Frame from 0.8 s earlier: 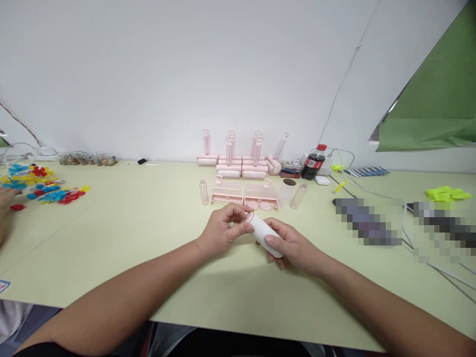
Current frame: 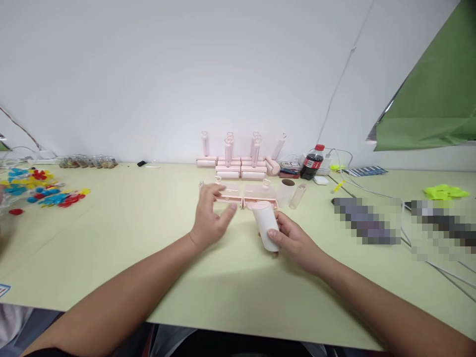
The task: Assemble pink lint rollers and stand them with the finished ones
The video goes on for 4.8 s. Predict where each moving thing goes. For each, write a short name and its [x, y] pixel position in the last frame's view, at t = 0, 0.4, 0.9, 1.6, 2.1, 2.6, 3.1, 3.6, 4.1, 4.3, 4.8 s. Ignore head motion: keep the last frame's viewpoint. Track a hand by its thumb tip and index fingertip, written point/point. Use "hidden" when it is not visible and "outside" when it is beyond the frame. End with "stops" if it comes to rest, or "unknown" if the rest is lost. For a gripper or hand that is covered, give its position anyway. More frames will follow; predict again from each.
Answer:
white lint roll: [267, 227] [272, 218] [277, 210] [274, 215] [272, 216] [272, 217] [271, 219] [266, 222] [254, 230] [253, 231] [259, 241]
pink roller frame: [229, 200] [229, 200] [229, 200] [229, 200] [229, 200] [227, 200] [227, 208] [230, 221] [236, 235] [237, 235] [252, 219]
clear roller handle: [202, 190] [202, 189] [249, 226] [194, 184] [197, 187] [200, 191] stops
round pink end cap: [262, 205] [275, 196] hidden hidden hidden hidden hidden hidden hidden hidden hidden
left hand: [232, 205]/[225, 188] [210, 191]/[206, 185] [251, 232]/[251, 226] [205, 184]/[198, 181] [211, 190]/[209, 182] [225, 211]/[215, 202] [228, 216]/[216, 226] [232, 223]/[229, 208] [244, 213]/[248, 208] [242, 206]/[246, 208] [256, 222]/[251, 208]
right hand: [266, 228]/[262, 224] [270, 219]/[274, 199] [279, 208]/[287, 202] [278, 212]/[283, 202] [276, 213]/[280, 203] [275, 215]/[279, 204] [274, 215]/[278, 205] [270, 218]/[272, 207] [258, 224]/[260, 214] [256, 229]/[258, 215] [273, 218]/[261, 211]

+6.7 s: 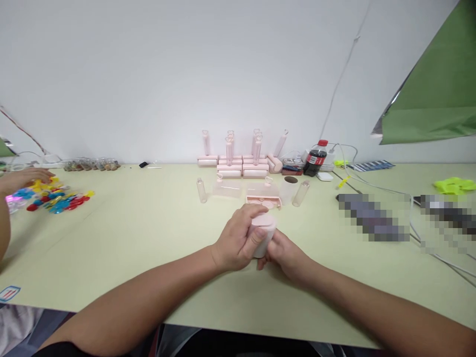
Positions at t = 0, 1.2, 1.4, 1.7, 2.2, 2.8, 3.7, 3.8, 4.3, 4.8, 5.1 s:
white lint roll: [263, 241] [282, 218] [282, 220] [278, 224] [278, 228] [285, 225] [289, 225] [289, 226] [286, 224] [279, 228] [279, 230]
pink roller frame: [261, 224] [269, 220] [269, 221] [266, 225] [266, 230] [271, 226] [274, 225] [274, 225] [271, 224] [266, 231] [266, 232]
clear roller handle: [202, 190] [247, 221] [247, 223] [246, 226] [244, 231] [247, 227] [252, 225] [252, 226] [250, 225] [248, 233] [248, 233]
left hand: [263, 232]/[268, 211] [250, 229]/[257, 215] [250, 229]/[256, 215] [251, 230]/[255, 219] [251, 233]/[255, 222] [252, 231]/[258, 218] [251, 231]/[254, 222] [251, 231]/[255, 223] [254, 230]/[254, 221] [255, 235]/[254, 228] [254, 235]/[255, 228]
right hand: [263, 240]/[249, 234] [271, 221]/[265, 207] [271, 224]/[265, 208] [266, 228]/[263, 217] [265, 232]/[263, 223] [270, 232]/[266, 215] [275, 232]/[270, 212] [275, 233]/[270, 212] [272, 230]/[267, 213] [265, 233]/[264, 223] [267, 233]/[265, 224]

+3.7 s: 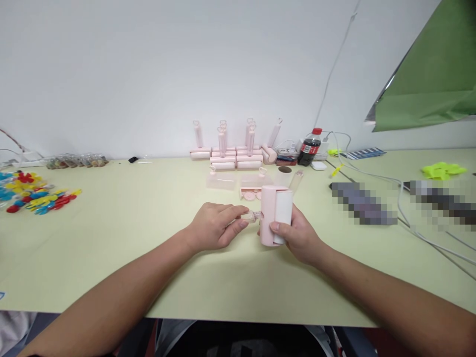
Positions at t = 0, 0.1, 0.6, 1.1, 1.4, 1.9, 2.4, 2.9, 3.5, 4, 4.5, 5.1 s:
white lint roll: [283, 215] [283, 215] [279, 214] [272, 219] [273, 221] [304, 214] [319, 213] [335, 220] [338, 225] [337, 227] [336, 221] hidden
pink roller frame: [268, 215] [268, 215] [265, 215] [260, 222] [260, 223] [286, 221] [301, 217] [313, 221] [315, 227] [314, 228] [314, 223] [294, 198]
clear roller handle: [245, 217] [246, 217] [244, 217] [242, 225] [241, 225] [266, 225] [270, 221] [277, 216] [280, 225] [281, 227] [281, 222] [270, 230]
pink heart-loop cap: [212, 173] [212, 173] [212, 173] [212, 173] [212, 173] [212, 173] [211, 170] [244, 213] [248, 224] [248, 226] [250, 223] [252, 251]
right hand: [268, 223]/[264, 202] [268, 223]/[264, 203] [266, 220]/[261, 204] [259, 224]/[258, 214] [261, 224]/[259, 215] [259, 239]/[253, 241] [264, 224]/[258, 220] [270, 218]/[262, 209] [270, 230]/[260, 224] [269, 231]/[260, 226] [268, 224]/[259, 220] [263, 234]/[259, 235]

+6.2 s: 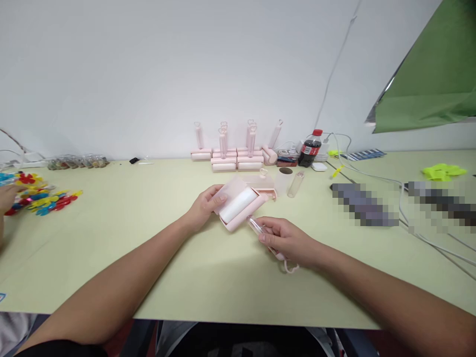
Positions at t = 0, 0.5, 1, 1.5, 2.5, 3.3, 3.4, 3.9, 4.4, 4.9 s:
pink roller frame: [245, 213] [247, 208] [240, 207] [212, 166] [231, 147] stops
clear roller handle: [264, 236] [263, 232] [259, 227] [205, 143] hidden [233, 126] stops
pink heart-loop cap: [287, 263] [285, 260] [278, 241] [201, 125] [230, 109] stops
translucent roller cover: [231, 191] [240, 196] [236, 200] [213, 172] hidden hidden hidden hidden hidden hidden
white lint roll: [283, 180] [283, 180] [283, 180] [283, 180] [283, 180] [283, 180] [284, 180] [251, 193] [240, 215] [246, 216]
round pink end cap: [263, 197] [263, 197] [263, 197] [263, 197] [263, 197] [263, 197] [263, 197] [263, 197] [263, 197] [260, 211]
left hand: [228, 196]/[230, 190] [235, 204]/[234, 187] [263, 231]/[272, 226] [211, 138]/[202, 137] [239, 114]/[230, 115] [287, 182]/[288, 163] [287, 179]/[289, 161] [259, 193]/[251, 169] [244, 224]/[242, 216] [256, 227]/[252, 215]
right hand: [256, 236]/[253, 237] [256, 230]/[253, 230] [265, 225]/[254, 240] [254, 239]/[247, 237] [252, 250]/[245, 246] [259, 227]/[256, 228] [260, 227]/[257, 227] [262, 212]/[256, 203] [263, 215]/[256, 205] [261, 216]/[268, 218]

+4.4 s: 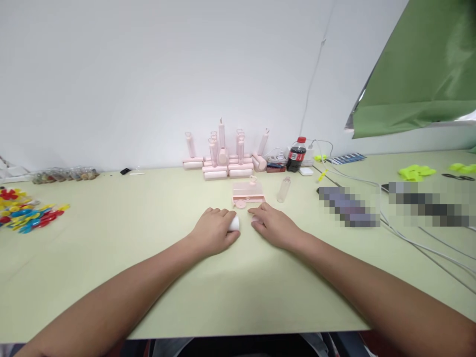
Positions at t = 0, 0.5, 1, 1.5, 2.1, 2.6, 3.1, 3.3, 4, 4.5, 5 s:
white lint roll: [231, 223] [237, 223] [237, 225] [229, 211] [219, 213] [225, 210] [234, 213] [235, 213] [231, 207] [231, 219] [225, 208]
round pink end cap: [252, 206] [250, 218] [246, 223] [235, 203] hidden hidden hidden hidden hidden hidden hidden
round pink end cap: [240, 205] [240, 205] [240, 205] [245, 212] [250, 220] [257, 221] [252, 210] [253, 212] [247, 202] [241, 206] [232, 195]
left hand: [236, 231]/[234, 224] [247, 235]/[244, 222] [250, 232]/[245, 220] [236, 214]/[231, 198] [209, 193]/[212, 196] [216, 196]/[213, 202] [226, 202]/[218, 206] [227, 203]/[220, 207] [235, 211]/[230, 209] [238, 228]/[239, 200] [229, 212]/[225, 190]
right hand: [254, 222]/[248, 212] [251, 223]/[258, 224] [245, 228]/[253, 226] [250, 222]/[243, 207] [245, 225]/[241, 211] [249, 222]/[258, 223] [249, 214]/[259, 218] [248, 216]/[258, 217] [250, 215]/[255, 195] [248, 228]/[242, 199] [260, 215]/[258, 200]

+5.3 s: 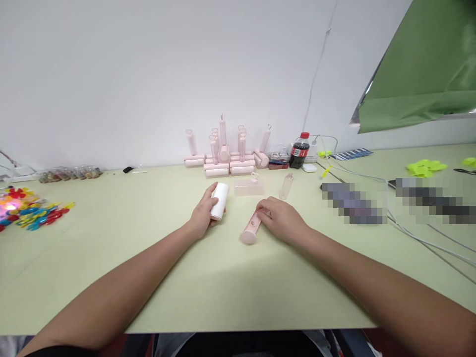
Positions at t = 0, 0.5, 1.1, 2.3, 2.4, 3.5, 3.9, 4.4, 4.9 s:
white lint roll: [219, 201] [235, 215] [237, 223] [238, 223] [239, 226] [243, 226] [240, 219] [224, 205] [217, 205]
pink roller frame: [252, 226] [246, 244] [250, 240] [245, 237] [249, 236] [257, 220] [250, 221] [234, 206] [225, 208]
left hand: [219, 198]/[216, 184] [238, 213]/[236, 196] [244, 226]/[242, 204] [234, 237]/[247, 208] [238, 238]/[252, 211] [248, 236]/[253, 212] [246, 228]/[247, 205] [236, 209]/[228, 198] [228, 200]/[224, 200]
right hand: [261, 211]/[257, 213] [258, 223]/[259, 224] [250, 215]/[257, 221] [253, 216]/[247, 221] [252, 215]/[248, 225] [251, 226]/[260, 224] [249, 222]/[247, 218] [278, 190]/[277, 187] [274, 198]/[268, 196]

